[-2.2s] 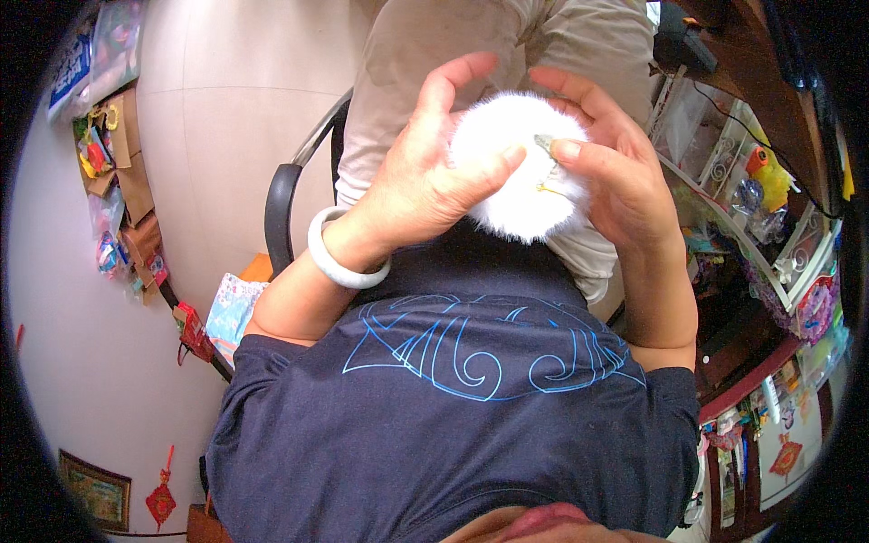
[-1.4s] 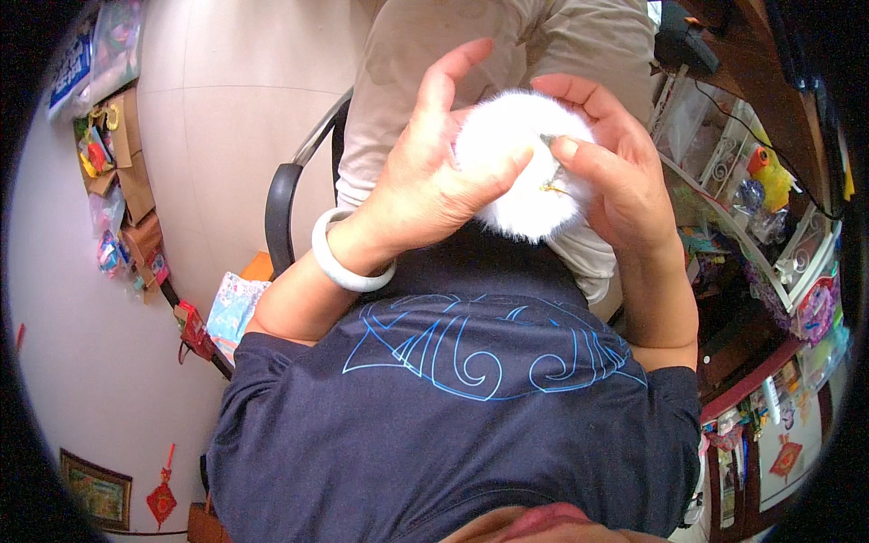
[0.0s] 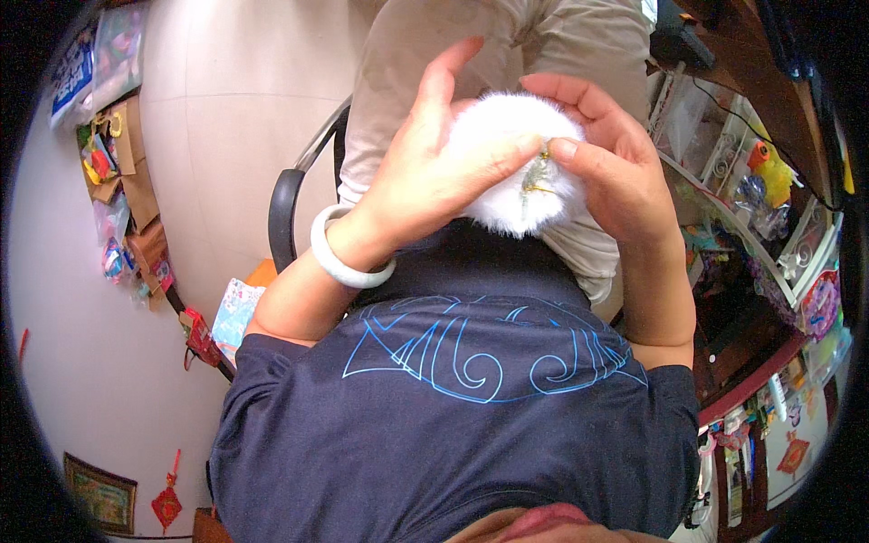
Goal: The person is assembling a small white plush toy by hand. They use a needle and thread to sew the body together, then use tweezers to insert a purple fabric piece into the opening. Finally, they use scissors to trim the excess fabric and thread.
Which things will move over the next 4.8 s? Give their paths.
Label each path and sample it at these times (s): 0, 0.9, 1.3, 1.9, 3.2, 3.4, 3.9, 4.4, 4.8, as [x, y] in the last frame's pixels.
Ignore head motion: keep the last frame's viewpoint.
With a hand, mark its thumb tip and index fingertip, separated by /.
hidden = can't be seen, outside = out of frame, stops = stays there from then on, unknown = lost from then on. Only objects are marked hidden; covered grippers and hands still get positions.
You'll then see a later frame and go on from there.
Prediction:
white fluffy plush toy: [517, 163] [528, 111] [534, 119] [546, 122] [530, 116] [534, 110] [539, 96] [531, 96] [531, 99]
left hand: [528, 144]/[477, 48] [523, 150]/[469, 37] [535, 176]/[514, 42] [529, 181]/[526, 44] [525, 158]/[539, 55] [545, 132]/[537, 53] [544, 159]/[539, 49] [535, 162]/[542, 56] [534, 159]/[547, 57]
right hand: [559, 139]/[528, 82] [562, 127]/[571, 70] [567, 137]/[581, 76] [585, 137]/[604, 78] [565, 175]/[568, 156] [568, 169]/[574, 151] [563, 157]/[570, 143] [555, 152]/[555, 145] [567, 150]/[570, 155]

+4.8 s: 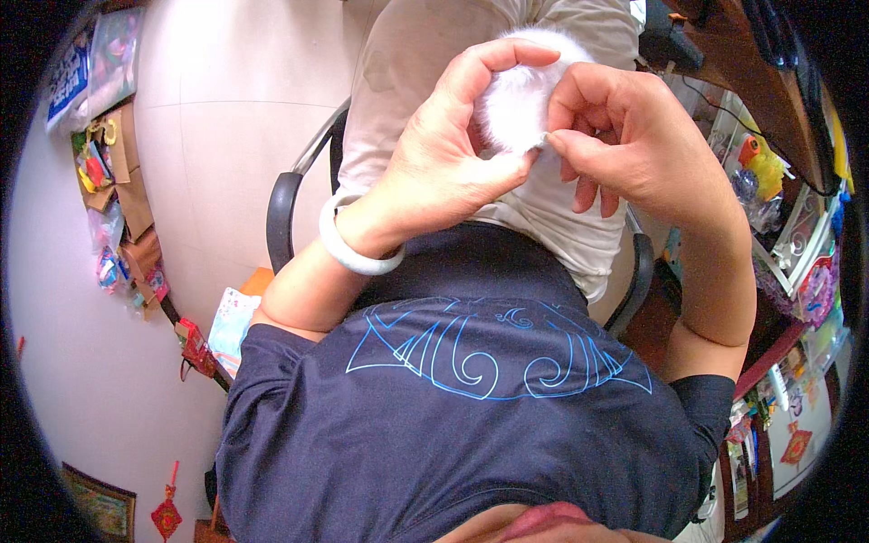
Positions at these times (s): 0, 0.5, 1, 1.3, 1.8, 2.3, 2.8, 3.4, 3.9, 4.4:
white fluffy plush toy: [527, 95] [529, 89] [529, 77] [534, 73] [545, 88] [533, 80] [560, 85] [548, 69] [540, 66] [536, 78]
left hand: [531, 154]/[542, 54] [529, 149]/[538, 52] [562, 113]/[524, 25] [532, 137]/[538, 30] [534, 149]/[557, 53] [534, 143]/[545, 44] [546, 75]/outside [490, 42]/[518, 21] [492, 40]/[530, 35] [460, 17]/[543, 13]
right hand: [563, 143]/[566, 148] [558, 137]/[562, 142] [564, 119]/[569, 97] [561, 125]/[558, 111] [582, 122]/[584, 122] [563, 121]/[579, 102] [616, 80]/[617, 41] [580, 86]/[605, 38] [571, 91]/[599, 32] unknown

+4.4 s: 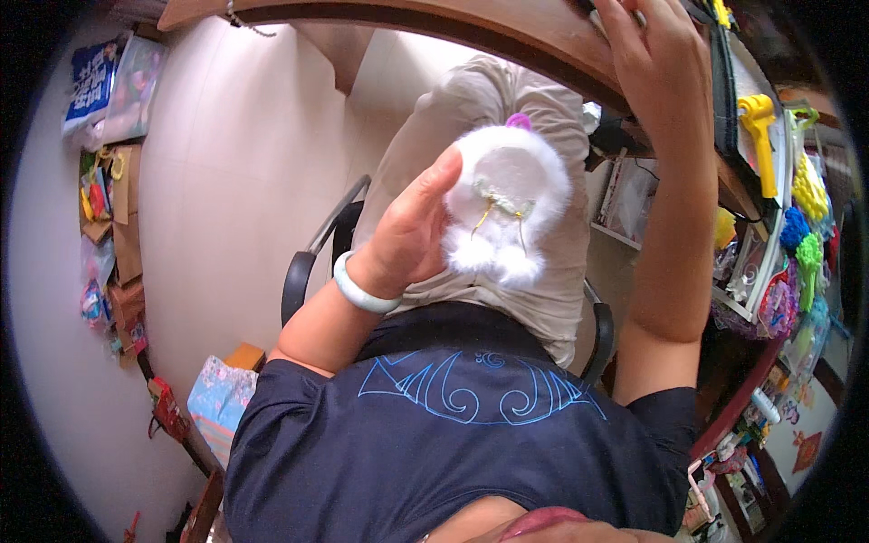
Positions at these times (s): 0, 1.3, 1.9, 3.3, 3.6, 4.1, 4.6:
white fluffy plush toy: [505, 193] [493, 187] [496, 186] [480, 160] [480, 158] [452, 145] [485, 180]
thin metal tool with black handle: [597, 19] [558, 213] [521, 232] [499, 226] [501, 219] [504, 227] [568, 217]
left hand: [459, 153]/[512, 142] [482, 201]/[490, 139] [480, 207]/[488, 143] [460, 201]/[456, 131] [466, 198]/[460, 130] [450, 177]/[434, 119] [455, 185]/[467, 139]
right hand: [615, 4]/outside [563, 233]/[571, 172] [539, 253]/[518, 209] [512, 239]/[490, 204] [514, 232]/[493, 197] [540, 268]/[522, 225] [558, 233]/[554, 203]

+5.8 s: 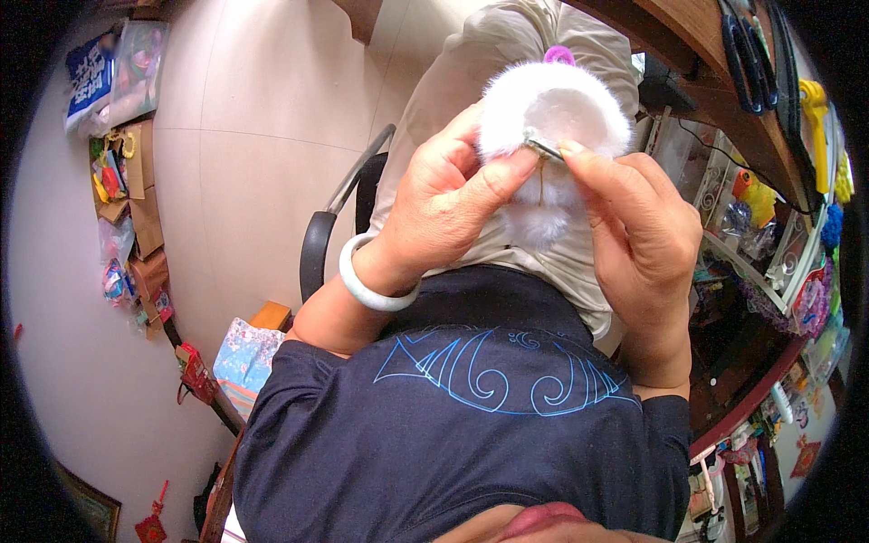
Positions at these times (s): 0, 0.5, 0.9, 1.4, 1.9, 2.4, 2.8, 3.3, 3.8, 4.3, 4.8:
white fluffy plush toy: [554, 133] [556, 134] [555, 134] [547, 120] [548, 122] [546, 115] [527, 114] [538, 129] [558, 134] [558, 113] [598, 101]
thin metal tool with black handle: [551, 155] [552, 158] [548, 155] [542, 141] [550, 142] [544, 143] [591, 110] [586, 117] [621, 134] [629, 144] [696, 119]
left hand: [529, 160]/[539, 108] [532, 164]/[543, 115] [530, 163]/[542, 114] [528, 160]/[532, 106] [524, 152]/[534, 106] [532, 164]/[526, 108] [510, 120]/[519, 80] [516, 120]/[530, 100] [515, 106]/[542, 96] [535, 96]/[545, 76] [593, 98]/[590, 51]
right hand: [584, 198]/[572, 152] [595, 195]/[578, 156] [592, 189]/[573, 154] [596, 180]/[568, 146] [594, 171]/[575, 141] [597, 182]/[566, 141] [623, 148]/[609, 106] [576, 136]/[576, 96] [582, 140]/[586, 92] [622, 124]/[611, 86] [683, 124]/[672, 71]

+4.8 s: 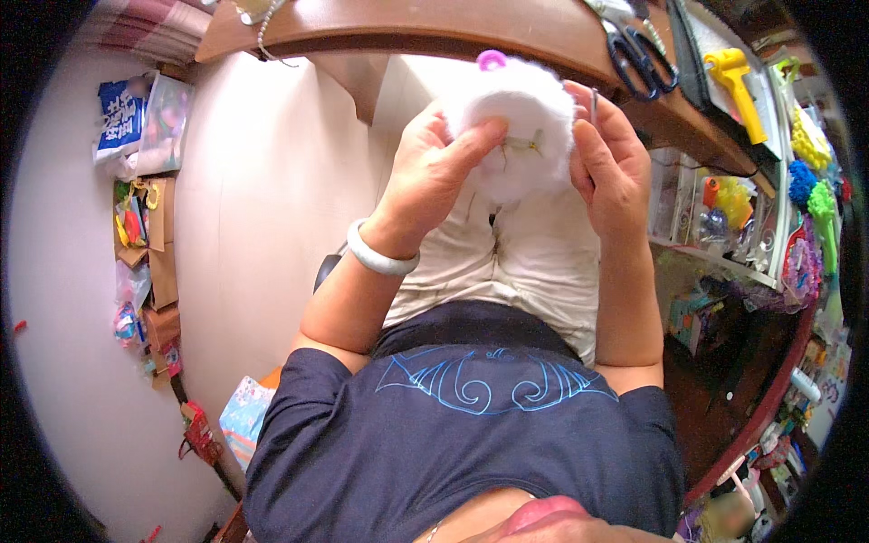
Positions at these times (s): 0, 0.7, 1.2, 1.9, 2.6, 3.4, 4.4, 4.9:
white fluffy plush toy: [509, 128] outside outside outside outside [605, 101] [540, 50] hidden
thin metal tool with black handle: [593, 119] [683, 73] [551, 132] [596, 139] [588, 169] [696, 23] hidden hidden
left hand: [500, 125]/[501, 97] outside outside outside [532, 4]/outside [605, 106]/outside [507, 41]/outside [281, 28]/outside
right hand: [579, 126]/[570, 92] [659, 71]/[643, 32] [569, 59]/[514, 58] [547, 84]/[578, 61] [533, 121]/[553, 98] [650, 20]/outside outside unknown

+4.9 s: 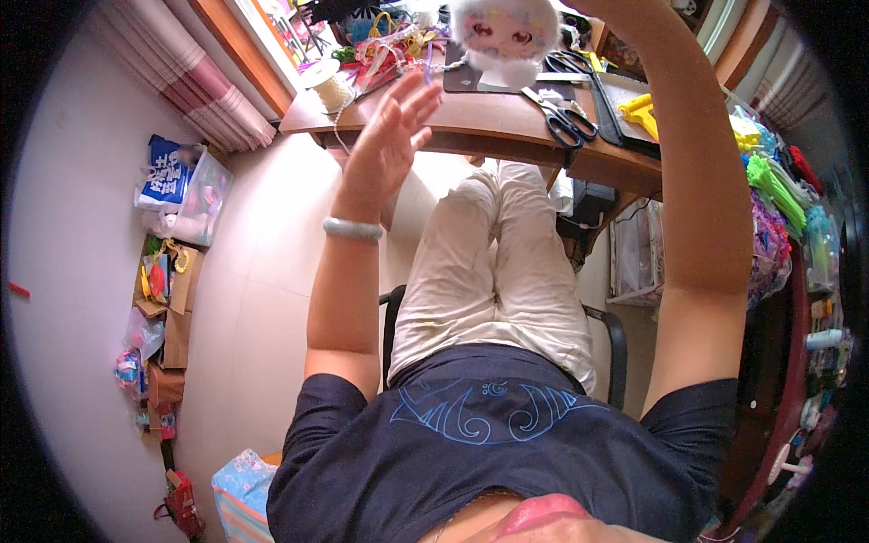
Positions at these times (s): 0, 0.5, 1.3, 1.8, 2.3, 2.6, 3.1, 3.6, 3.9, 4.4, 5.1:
white fluffy plush toy: [504, 33] outside [602, 81] [533, 150] [492, 156] [426, 111] [480, 107] [511, 180] [512, 186] [521, 219] [520, 188]
thin metal tool with black handle: hidden hidden hidden hidden hidden [618, 99] [596, 111] [638, 152] [647, 189] [641, 217] [600, 204]
left hand: [389, 103]/[419, 78] [403, 203]/[412, 144] [447, 223]/[460, 171] [577, 204]/[551, 6] [563, 151]/[536, 28] [471, 60]/outside outside/[462, 12] [481, 65]/[506, 53] [479, 66]/[510, 68] [491, 116]/[535, 92] [523, 95]/[504, 88]
right hand: outside outside outside outside outside [608, 48]/[545, 13] [513, 127]/[509, 112] [556, 193]/[538, 109] [571, 222]/[545, 144] [567, 246]/[549, 188] [550, 227]/[556, 131]

